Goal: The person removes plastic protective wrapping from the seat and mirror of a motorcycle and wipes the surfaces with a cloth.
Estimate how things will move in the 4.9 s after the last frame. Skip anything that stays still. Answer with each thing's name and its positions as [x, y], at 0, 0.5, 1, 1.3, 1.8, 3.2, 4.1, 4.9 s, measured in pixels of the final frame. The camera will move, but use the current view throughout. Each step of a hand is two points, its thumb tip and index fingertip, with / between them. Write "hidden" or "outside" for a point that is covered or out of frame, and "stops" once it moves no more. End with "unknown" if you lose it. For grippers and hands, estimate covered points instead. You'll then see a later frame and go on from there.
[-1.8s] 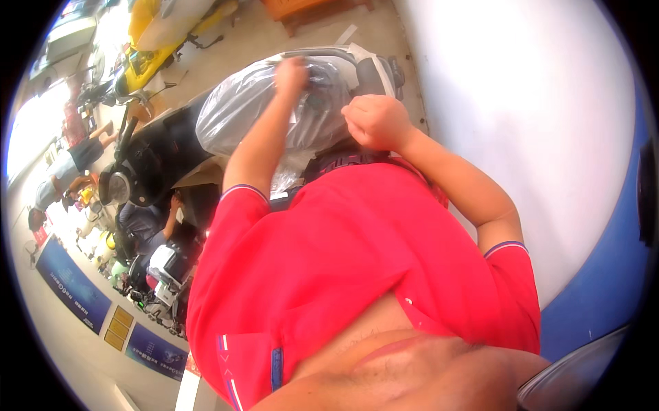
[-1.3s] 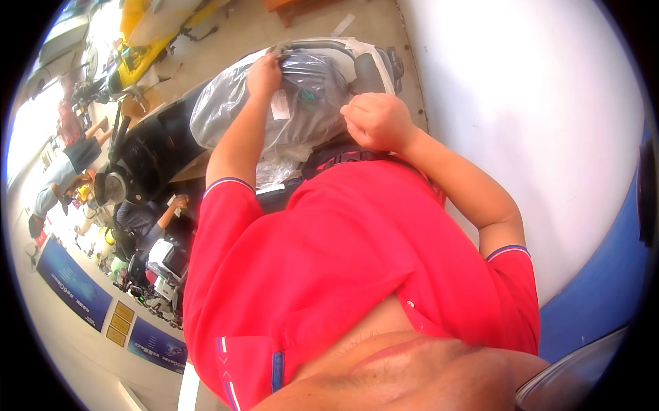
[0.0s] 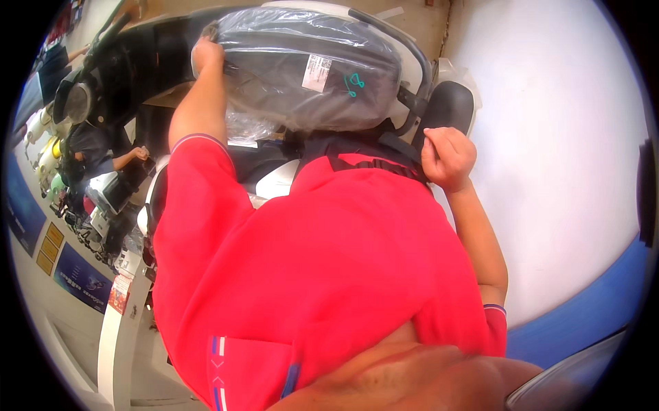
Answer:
gray-brown cleaning cloth: [211, 32] [193, 50] [213, 87] [233, 88] [309, 82] hidden hidden [390, 106]
left hand: [212, 40]/[210, 33] [204, 53]/[200, 55] [223, 82]/[223, 85] [246, 80]/[244, 87] [332, 99]/[329, 90] [378, 75]/[382, 71] [282, 79]/[274, 78] [373, 115]/[370, 113]
right hand: [432, 138]/[430, 132] [435, 137]/[432, 131] [435, 136]/[433, 129] [436, 131]/[433, 125] [433, 123]/[430, 119] [406, 99]/[410, 97] [426, 109]/[431, 109] [425, 112]/[431, 113]

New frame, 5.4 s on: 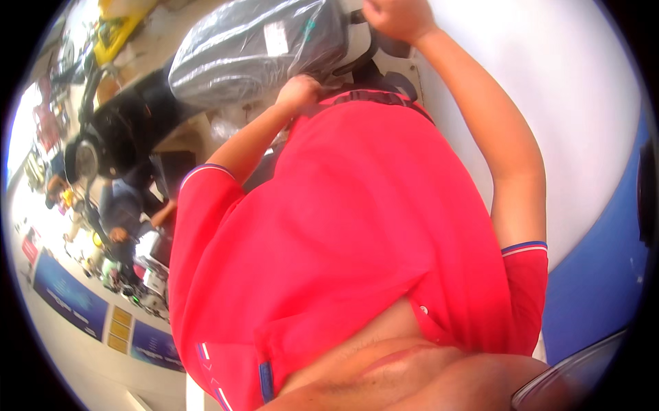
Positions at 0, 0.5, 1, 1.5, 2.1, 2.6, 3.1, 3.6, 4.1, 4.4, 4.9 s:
gray-brown cleaning cloth: [323, 84] [322, 84] [321, 83] [311, 81] hidden hidden [294, 98] [303, 53] [402, 46] [427, 29] [376, 30]
left hand: [313, 94]/[313, 91] [231, 129]/[233, 134] [310, 78]/[314, 76] [302, 77]/[305, 77] [258, 105]/[254, 110] [332, 78]/[329, 75] [287, 91]/[286, 94] [295, 66]/[295, 58] [403, 84]/[399, 54] [419, 48]/[410, 29] [353, 27]/[343, 16]
right hand: outside outside outside outside outside outside outside outside [396, 65]/[404, 24] [436, 39]/[432, 21] [390, 53]/[372, 23]

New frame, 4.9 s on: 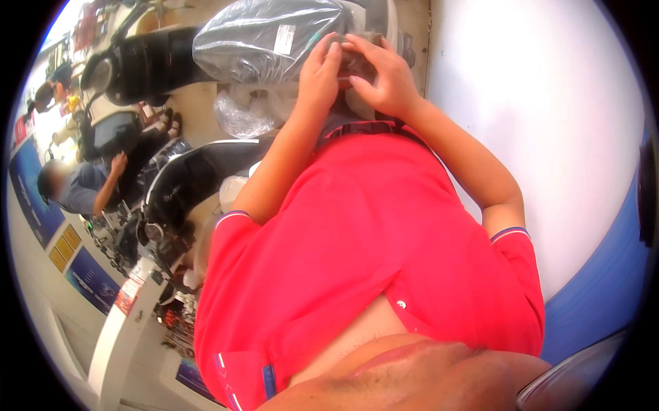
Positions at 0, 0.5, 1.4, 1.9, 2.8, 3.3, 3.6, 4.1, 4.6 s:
gray-brown cleaning cloth: [356, 53] [389, 45] [368, 59] [367, 5] [366, 90] [398, 19] [373, 11] [374, 14] [375, 18]
left hand: [337, 45]/[337, 35] [389, 61]/[374, 31] [367, 68]/[357, 74] [370, 9]/[361, 14] [359, 91]/[356, 79] [387, 11]/[379, 6] [373, 11]/[368, 10] [379, 66]/[380, 70] [384, 26]/[383, 31]
right hand: [359, 76]/[349, 44] [407, 44]/[403, 34] [401, 50]/[404, 35] [400, 50]/[404, 35] [414, 45]/[405, 35] [403, 32]/[409, 26] [396, 32]/[410, 23] [398, 33]/[411, 23] [402, 34]/[416, 24]

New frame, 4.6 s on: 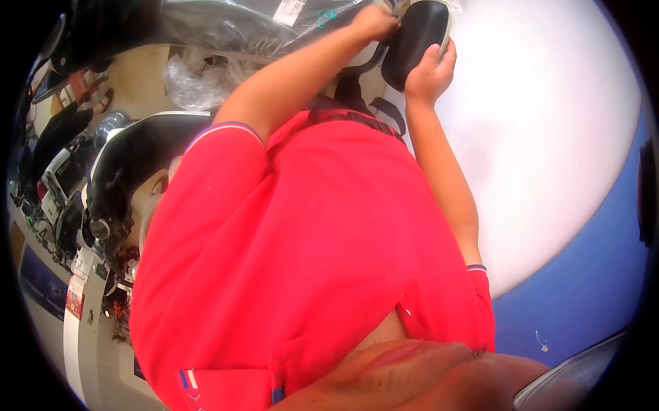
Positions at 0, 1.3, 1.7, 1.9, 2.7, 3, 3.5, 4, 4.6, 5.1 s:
gray-brown cleaning cloth: [389, 8] hidden hidden hidden [380, 46] [338, 55] [278, 73] [314, 50] [396, 12] [463, 56]
left hand: [396, 19]/[392, 23] [394, 10]/[395, 10] outside outside [378, 58]/[372, 51] [313, 75]/[307, 75] [283, 77]/[273, 76] [404, 7]/[395, 4] [396, 18]/[391, 11] [448, 73]/[445, 45]
right hand: [433, 44]/[444, 36] [424, 56]/[444, 47] stops

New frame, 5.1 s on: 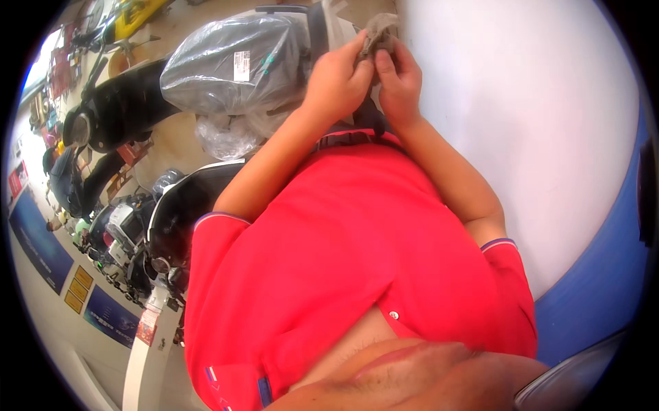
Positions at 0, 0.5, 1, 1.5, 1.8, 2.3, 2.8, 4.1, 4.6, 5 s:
gray-brown cleaning cloth: [379, 35] [332, 15] [338, 87] [345, 55] [358, 34] [339, 39] [326, 15] [308, 14] [283, 12] [271, 13]
left hand: [369, 60]/[361, 35] [316, 55]/[293, 42] [308, 59]/[293, 44] [309, 63]/[291, 46] [309, 70]/[287, 54] [251, 31]/[242, 25] [261, 32]/[256, 26] [274, 33]/[268, 23] [282, 32]/[274, 22] [289, 28]/[280, 19]
right hand: [381, 52]/[373, 39] [331, 22]/[342, 11] [331, 97]/[331, 86] [339, 51]/[342, 50] [348, 37]/[354, 36] [317, 77]/[307, 63] [317, 27]/[318, 18] [314, 18]/[317, 16] [284, 15]/[280, 12] [283, 14]/[279, 14]

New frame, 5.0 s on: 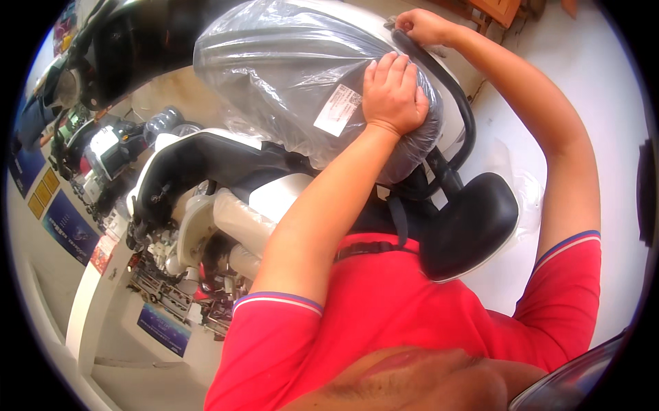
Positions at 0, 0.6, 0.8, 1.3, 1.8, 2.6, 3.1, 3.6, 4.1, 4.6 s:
gray-brown cleaning cloth: [391, 24] hidden hidden hidden [446, 64] [391, 28] [456, 123] [461, 105] [455, 108] [435, 146]
right hand: [405, 38]/[398, 31] outside [381, 31]/[374, 25] [331, 2]/outside [449, 66]/[444, 63] [416, 45]/[414, 39] [442, 135]/[443, 135] [446, 109]/[448, 107] [442, 129]/[443, 128] [434, 147]/[434, 147]

